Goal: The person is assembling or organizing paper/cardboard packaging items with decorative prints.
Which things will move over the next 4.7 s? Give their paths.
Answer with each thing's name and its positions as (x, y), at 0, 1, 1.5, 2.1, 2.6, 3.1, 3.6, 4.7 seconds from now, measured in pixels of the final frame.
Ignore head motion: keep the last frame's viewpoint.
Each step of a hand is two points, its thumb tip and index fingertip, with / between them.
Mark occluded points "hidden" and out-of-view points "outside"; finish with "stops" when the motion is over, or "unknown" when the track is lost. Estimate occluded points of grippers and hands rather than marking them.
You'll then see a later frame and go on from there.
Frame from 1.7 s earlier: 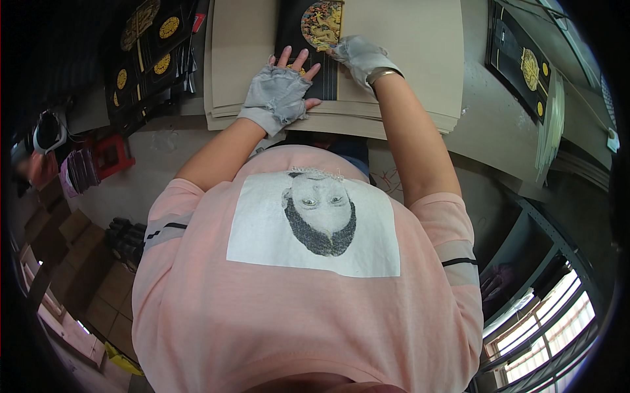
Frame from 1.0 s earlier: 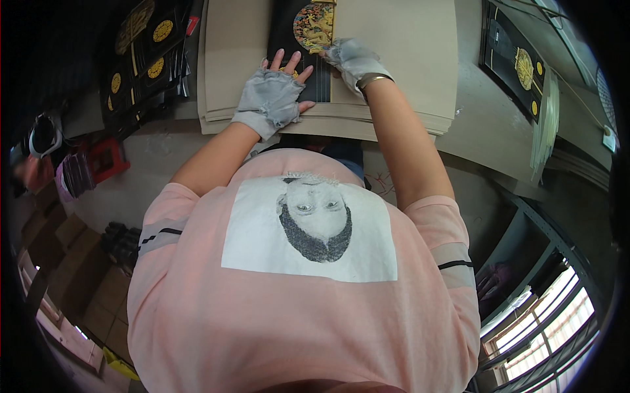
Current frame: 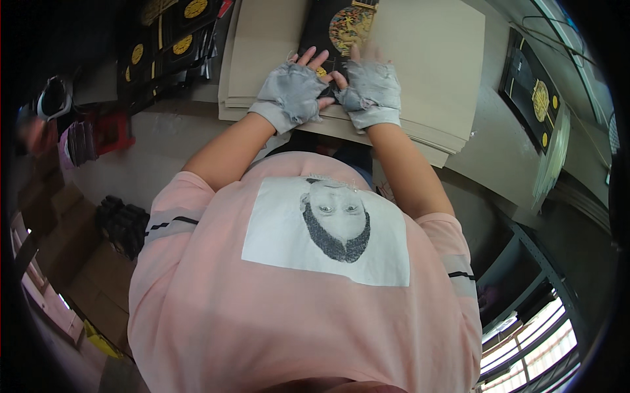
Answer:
black and gold printed cardboard folder: (369, 41) (369, 32) (371, 29) (367, 29) (363, 31) (349, 36) (378, 32) (359, 42)
left hand: (325, 96)/(326, 65) (316, 42)/(292, 16) outside (307, 44)/(295, 17) (314, 113)/(302, 69) (261, 84)/(259, 87) (327, 104)/(329, 55) (282, 38)/(279, 9)
right hand: (337, 75)/(354, 46) (335, 85)/(355, 55) (333, 91)/(354, 64) (333, 82)/(357, 53) (350, 65)/(374, 52) (314, 103)/(312, 78) (315, 103)/(313, 92) (468, 120)/(472, 123)

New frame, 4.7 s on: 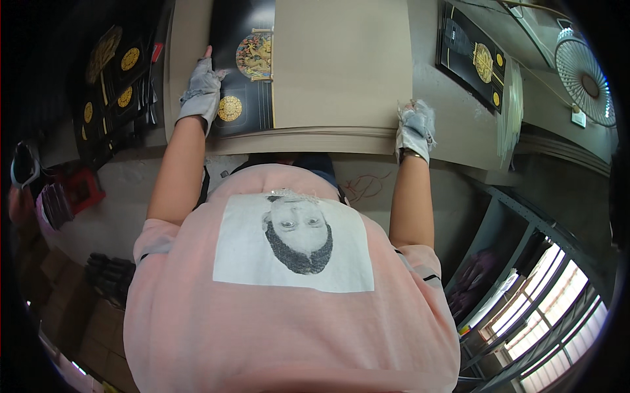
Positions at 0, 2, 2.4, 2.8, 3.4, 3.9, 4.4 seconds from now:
black and gold printed cardboard folder: (287, 54) (271, 50) (270, 53) stops
left hand: (216, 67)/(207, 39) (250, 82)/(242, 63) (250, 77)/(241, 72) (252, 81)/(246, 66) (252, 78)/(243, 60) (266, 108)/(270, 77) (266, 111)/(270, 81)
right hand: (411, 101)/(416, 103) (284, 93)/(307, 55) (282, 96)/(311, 42) (285, 99)/(306, 47) (283, 98)/(305, 50) (285, 95)/(304, 54) (294, 99)/(311, 65)

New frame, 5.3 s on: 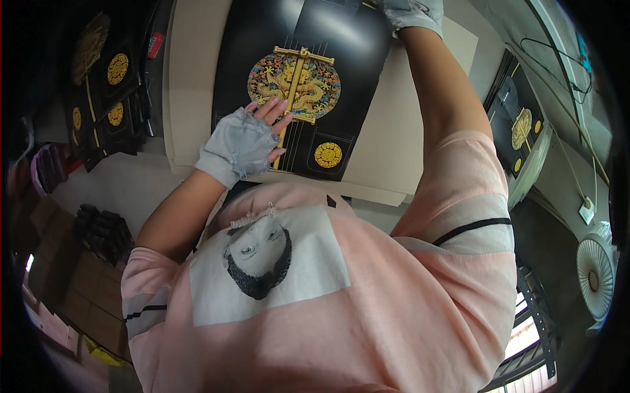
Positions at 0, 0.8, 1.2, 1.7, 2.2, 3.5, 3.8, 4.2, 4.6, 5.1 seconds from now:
black and gold printed cardboard folder: (298, 75) (303, 64) (317, 66) (312, 66) (311, 70) (314, 68) (311, 63) (314, 58) (326, 56) (318, 67)
right hand: outside (312, 185)/(341, 159) (332, 103)/(368, 83) (329, 110)/(363, 84) (326, 115)/(361, 89) (360, 139)/(391, 132) (356, 146)/(356, 143) (359, 143)/(363, 141) (369, 136)/(384, 132) (319, 152)/(349, 120)

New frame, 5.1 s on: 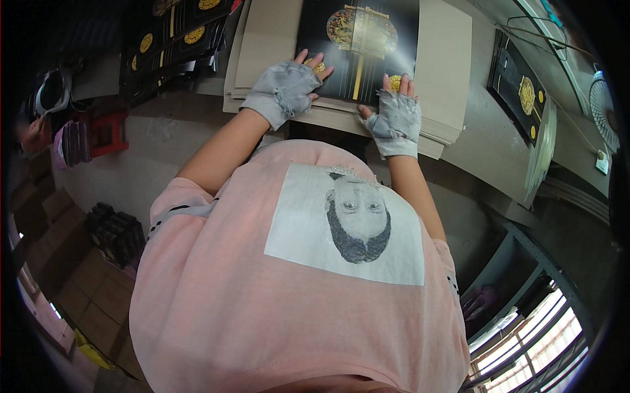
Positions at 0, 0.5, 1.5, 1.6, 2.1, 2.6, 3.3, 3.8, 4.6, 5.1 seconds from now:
left hand: (312, 94)/(327, 66) (305, 105)/(324, 84) (312, 110)/(328, 94) (312, 111)/(328, 94) (310, 109)/(328, 95) (332, 86)/(333, 63) (321, 9)/outside outside (345, 78)/(347, 52) unknown
right hand: (363, 108)/(387, 76) (356, 105)/(368, 77) (342, 106)/(339, 80) (342, 106)/(339, 81) (338, 80)/(346, 58) (338, 90)/(343, 62) (332, 102)/(337, 74) (334, 99)/(338, 74) (343, 90)/(347, 64) (367, 64)/(374, 38)

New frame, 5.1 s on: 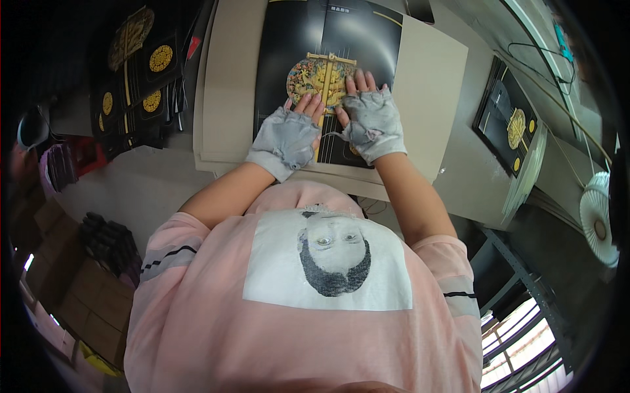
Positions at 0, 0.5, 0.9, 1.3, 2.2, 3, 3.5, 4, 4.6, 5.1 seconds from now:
black and gold printed cardboard folder: (327, 75) (324, 79) (324, 78) (325, 81) (330, 87) (333, 96) (341, 88) (339, 67) (336, 83) (339, 83)
right hand: (340, 111)/(350, 78) (357, 21)/outside (350, 43)/(359, 4) (340, 165)/(345, 125) (347, 153)/(337, 158) (347, 166)/(337, 163) (354, 164)/(344, 160) (355, 160)/(339, 160) (330, 161)/(352, 134) (378, 152)/(395, 140)

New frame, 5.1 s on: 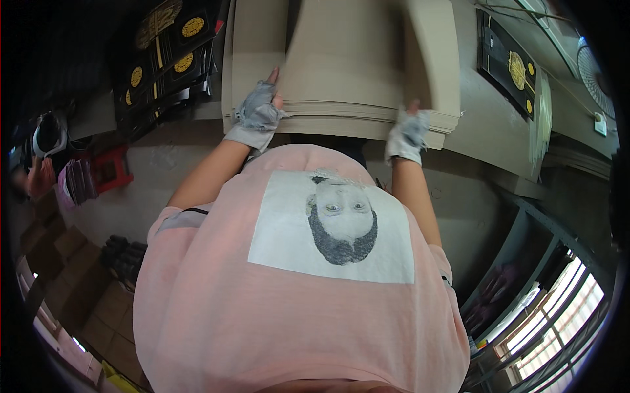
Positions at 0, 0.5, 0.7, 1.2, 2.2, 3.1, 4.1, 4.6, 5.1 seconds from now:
black and gold printed cardboard folder: (349, 41) (337, 42) (341, 41) (349, 46) (348, 59) (347, 59) (345, 59) stops
left hand: (282, 97)/(280, 74) (262, 95)/(268, 107) (269, 96)/(267, 107) (283, 103)/(284, 82) (311, 103)/(321, 86) (305, 105)/(319, 95) (320, 103)/(323, 90) stops
right hand: (399, 100)/(412, 91) (366, 102)/(362, 113) (315, 106)/(307, 98) (311, 89)/(308, 86) (337, 87)/(340, 81) (337, 93)/(338, 81) (337, 89)/(340, 81) (335, 88)/(336, 80) (347, 61)/(356, 57)

